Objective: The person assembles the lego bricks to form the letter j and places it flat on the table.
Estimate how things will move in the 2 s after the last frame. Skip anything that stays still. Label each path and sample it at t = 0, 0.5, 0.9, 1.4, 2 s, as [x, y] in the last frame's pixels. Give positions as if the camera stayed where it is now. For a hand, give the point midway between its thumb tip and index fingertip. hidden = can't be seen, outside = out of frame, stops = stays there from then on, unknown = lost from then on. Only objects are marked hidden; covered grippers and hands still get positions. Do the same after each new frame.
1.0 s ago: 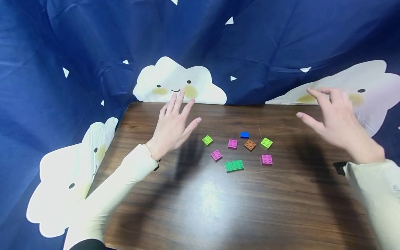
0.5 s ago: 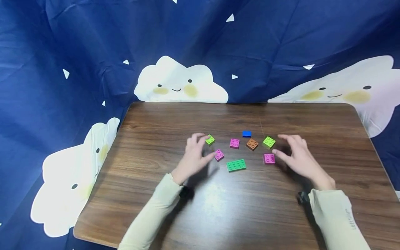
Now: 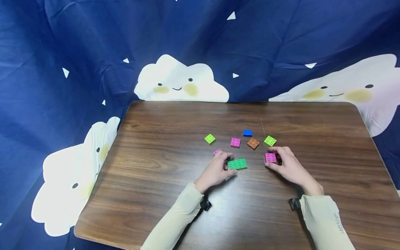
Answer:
pink square lego brick: [271, 158] [271, 158] [272, 159] [271, 157] [258, 158]
right hand: [273, 156] [274, 158] [276, 160] [272, 157] [260, 159]

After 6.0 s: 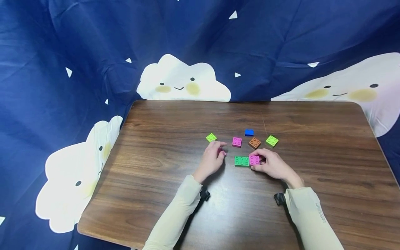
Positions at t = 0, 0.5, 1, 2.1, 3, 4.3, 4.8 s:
pink square lego brick: [223, 153] [221, 154] [221, 154] [222, 156] [228, 155] [234, 159] [234, 159]
left hand: [229, 148] [224, 153] [226, 154] [226, 157] [232, 156] [242, 160] [242, 160]

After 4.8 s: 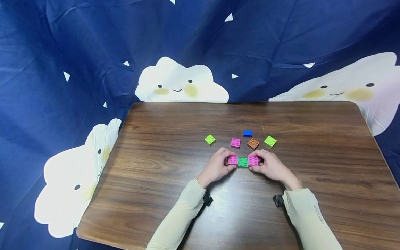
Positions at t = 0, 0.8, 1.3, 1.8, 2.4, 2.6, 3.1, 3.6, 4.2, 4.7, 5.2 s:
right hand: [254, 163] [254, 163] [254, 162] [254, 161] [254, 159] [255, 157] [272, 142] [275, 138] [273, 142] stops

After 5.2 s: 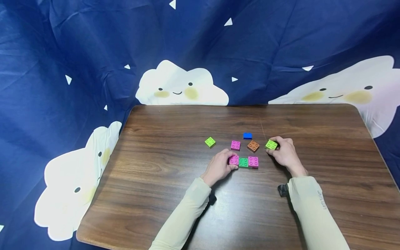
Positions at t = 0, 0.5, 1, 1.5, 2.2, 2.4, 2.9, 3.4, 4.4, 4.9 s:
lime green square lego brick: [272, 144] [273, 144] [274, 144] [274, 144] [267, 149] [265, 150] [259, 153] [256, 158] stops
right hand: [274, 145] [275, 144] [276, 144] [277, 145] [271, 149] [268, 150] [262, 153] [257, 158] stops

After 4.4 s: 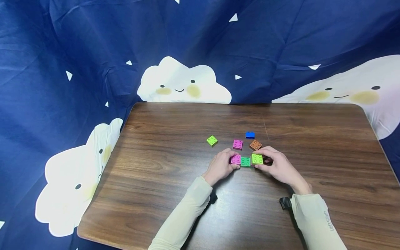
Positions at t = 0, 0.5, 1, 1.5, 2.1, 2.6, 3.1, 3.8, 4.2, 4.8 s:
right hand: [259, 159] [259, 159] [258, 159] [258, 159] [258, 158] [258, 159] [258, 159] [258, 159] [257, 160] [266, 143]

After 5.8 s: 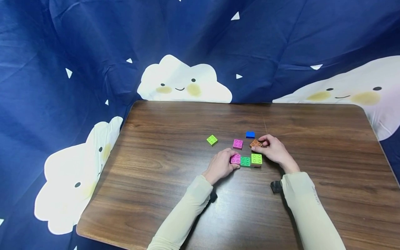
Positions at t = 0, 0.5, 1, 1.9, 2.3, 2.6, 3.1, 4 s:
brown square lego brick: [256, 144] [256, 145] [258, 145] [266, 142] [267, 143] [266, 143] [263, 147] [260, 158]
right hand: [261, 143] [260, 146] [262, 147] [269, 144] [270, 143] [269, 143] [266, 148] [262, 159]

